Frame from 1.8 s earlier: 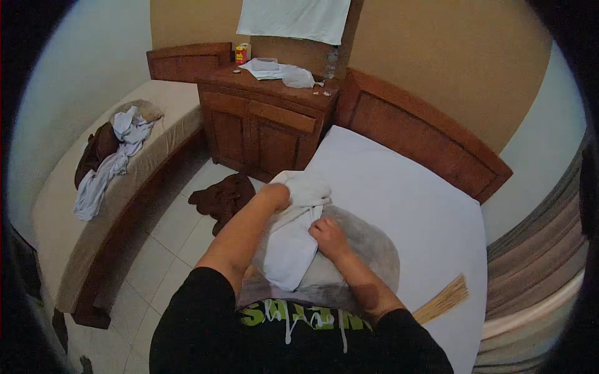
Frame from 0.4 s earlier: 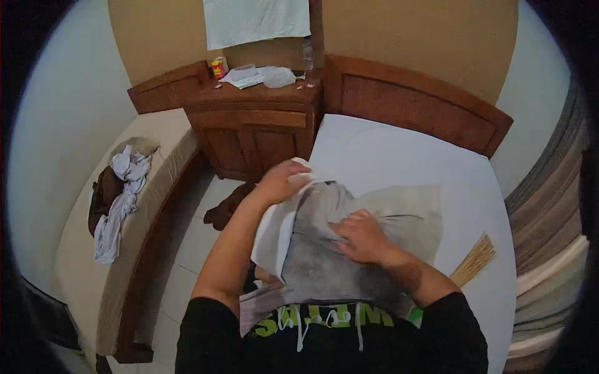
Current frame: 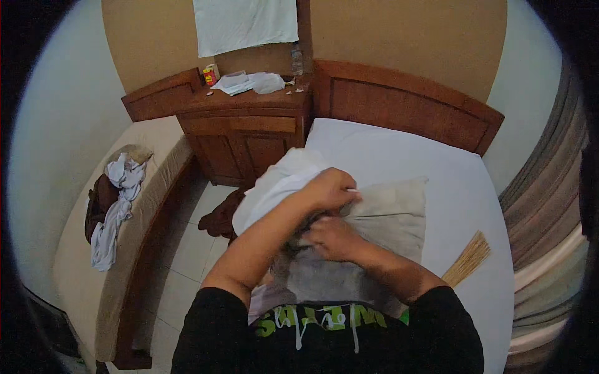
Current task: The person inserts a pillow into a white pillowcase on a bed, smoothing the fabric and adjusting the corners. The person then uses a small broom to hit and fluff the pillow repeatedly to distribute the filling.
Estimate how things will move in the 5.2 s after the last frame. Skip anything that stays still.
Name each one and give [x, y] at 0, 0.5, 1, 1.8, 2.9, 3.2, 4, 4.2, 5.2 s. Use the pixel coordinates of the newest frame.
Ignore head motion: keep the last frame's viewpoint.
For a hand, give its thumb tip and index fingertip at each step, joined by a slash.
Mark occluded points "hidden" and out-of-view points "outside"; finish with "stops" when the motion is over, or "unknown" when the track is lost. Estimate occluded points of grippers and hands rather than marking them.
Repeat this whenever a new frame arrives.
grey stained pillow: [358, 245] [338, 254] [338, 254] [336, 247] [345, 231] [345, 244] [369, 220] [366, 224] [372, 235]
white pillowcase: [279, 187] [273, 211] [289, 207] [284, 216] [290, 229] [286, 212] [347, 160] [344, 161] [343, 178]
left hand: [348, 194]/[342, 190] [318, 203]/[313, 197] [312, 235]/[303, 229] [306, 256]/[299, 248] [267, 263]/[267, 241] [250, 221]/[256, 201] [335, 239]/[334, 220] [319, 220]/[304, 213] [340, 222]/[335, 217]
right hand: [319, 247]/[304, 233] [335, 229]/[333, 215] [344, 229]/[348, 214] [325, 251]/[330, 229] [325, 251]/[319, 224] [332, 212]/[326, 202] [427, 212]/[423, 211] [434, 173]/[435, 168] [351, 221]/[346, 214]

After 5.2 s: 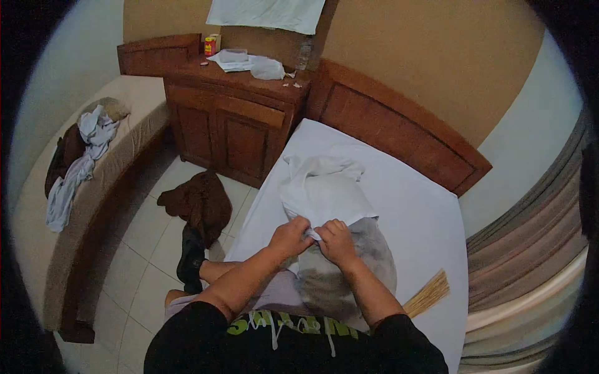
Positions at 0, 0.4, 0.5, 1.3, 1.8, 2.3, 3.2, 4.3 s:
grey stained pillow: [342, 257] [338, 259] [336, 257] [314, 261] [297, 270] [289, 269] [321, 260] [342, 255]
white pillowcase: [325, 192] [326, 197] [322, 195] [310, 185] [286, 197] [291, 193] [299, 195] [255, 204]
left hand: [311, 236]/[306, 230] [304, 274]/[299, 271] [297, 254]/[292, 252] [310, 211]/[310, 215] [253, 246]/[248, 245] [291, 234]/[296, 205] [292, 243]/[300, 222] [309, 234]/[302, 232]
right hand: [322, 238]/[320, 230] [348, 226]/[357, 218] [333, 240]/[347, 223] [314, 227]/[322, 217] [325, 230]/[329, 216] [300, 231]/[303, 229] [367, 216]/[374, 211] [302, 234]/[306, 225]

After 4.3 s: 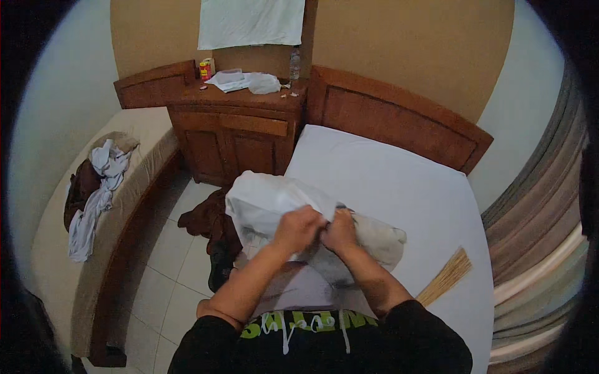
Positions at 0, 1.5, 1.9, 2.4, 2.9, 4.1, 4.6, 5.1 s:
grey stained pillow: [360, 243] [321, 271] [353, 217] [330, 248] [330, 252] [340, 280] [342, 277] [331, 270]
white pillowcase: [273, 206] [260, 234] [291, 178] [269, 199] [272, 213] [286, 223] [287, 228] [282, 226]
left hand: [326, 224]/[320, 224] [315, 251]/[311, 253] [322, 235]/[321, 231] [293, 232]/[288, 217] [293, 250]/[287, 247] [335, 261]/[330, 256] [312, 285]/[306, 282] [280, 274]/[273, 255]
right hand: [320, 229]/[323, 220] [325, 232]/[330, 230] [361, 180]/[371, 165] [323, 260]/[323, 237] [314, 270]/[314, 240] [336, 254]/[356, 240] [327, 240]/[347, 221] [348, 236]/[350, 239]

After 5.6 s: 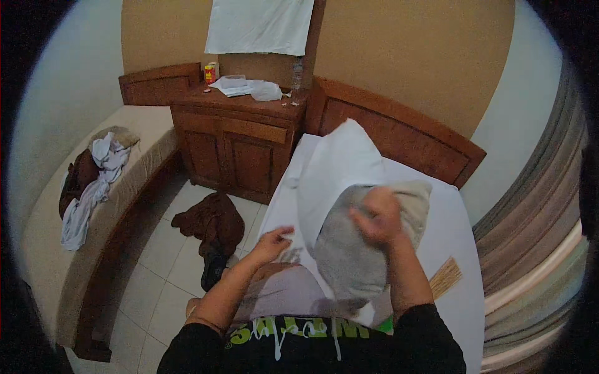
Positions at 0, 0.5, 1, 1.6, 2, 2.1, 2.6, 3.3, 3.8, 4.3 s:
grey stained pillow: [354, 234] [323, 269] [329, 273] [313, 264] [318, 265] [317, 266] [302, 261] [305, 266] [297, 270] [304, 273]
white pillowcase: [337, 173] [294, 212] [304, 211] [280, 205] [285, 211] [285, 215] [272, 204] [292, 211] [289, 219] [292, 222]
left hand: [292, 244]/[293, 227] [293, 259]/[293, 240] [309, 260]/[309, 255] [275, 242]/[266, 240] [286, 265]/[280, 258] [281, 270]/[276, 257] [267, 253]/[266, 227] [292, 216]/[288, 211] [279, 219]/[279, 213] [288, 209]/[285, 204]
right hand: [355, 217]/[360, 207] [344, 288]/[337, 252] [326, 253]/[331, 245] [303, 235]/[303, 223] [347, 222]/[349, 219] [350, 233]/[352, 231] [335, 229]/[338, 229] [329, 233]/[330, 222] [307, 218]/[308, 214] [311, 221]/[312, 216]

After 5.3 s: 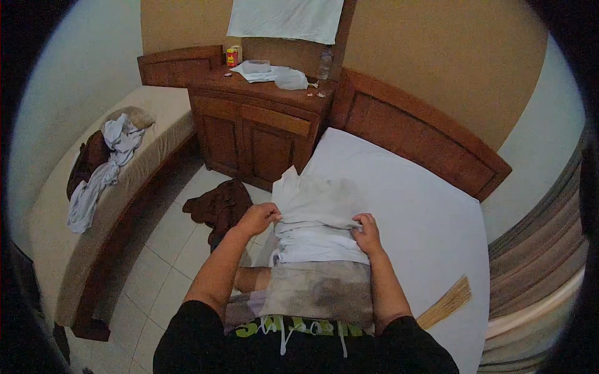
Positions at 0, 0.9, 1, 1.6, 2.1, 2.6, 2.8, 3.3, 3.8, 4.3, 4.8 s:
grey stained pillow: [318, 280] [323, 280] [321, 279] [374, 303] [325, 274] [326, 275] [329, 271] [318, 276] [320, 288] [322, 283] [330, 271]
white pillowcase: [318, 217] [321, 225] [321, 226] [356, 210] [311, 253] [316, 256] [312, 254] [303, 249] [296, 252] [302, 250] [314, 244]
left hand: [280, 218]/[277, 217] [291, 254]/[287, 234] [296, 260]/[294, 230] [316, 238]/[298, 201] [279, 239]/[269, 221] [285, 208]/[279, 205] [325, 232]/[320, 229] [278, 232]/[277, 227] [289, 279]/[286, 274] [292, 282]/[290, 275] [295, 276]/[306, 255]
right hand: [350, 230]/[354, 222] [363, 249]/[367, 250] [369, 244]/[370, 245] [370, 258]/[373, 237] [312, 247]/[315, 225] [307, 260]/[302, 239] [310, 257]/[308, 239] [322, 220]/[323, 204] [328, 217]/[323, 207] [343, 235]/[345, 239] [357, 234]/[362, 234]

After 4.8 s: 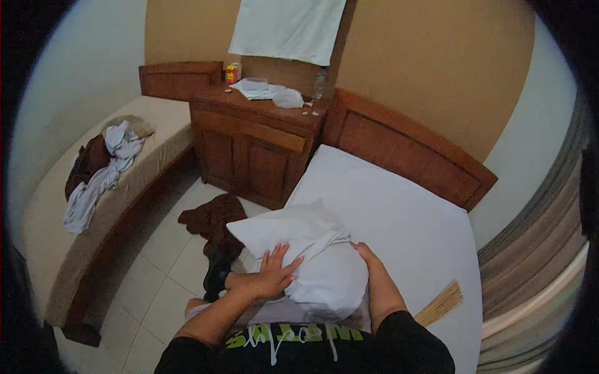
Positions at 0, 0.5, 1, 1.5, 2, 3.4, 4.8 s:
grey stained pillow: [323, 276] [385, 276] [328, 291] [326, 296] [322, 294] [380, 258] [354, 245]
white pillowcase: [307, 251] [347, 204] [297, 250] [292, 259] [291, 260] [311, 243] [318, 253]
left hand: [291, 279]/[301, 259] [312, 257]/[314, 225] [274, 254]/[273, 239] [277, 233]/[271, 229] [291, 246]/[288, 241] [255, 250]/[258, 235] [257, 272]/[255, 252]
right hand: [347, 242]/[352, 242] [367, 245]/[369, 234] [311, 246]/[313, 227] [298, 266]/[296, 246] [303, 236]/[303, 233] [395, 208]/[404, 202] [374, 238]/[381, 240]

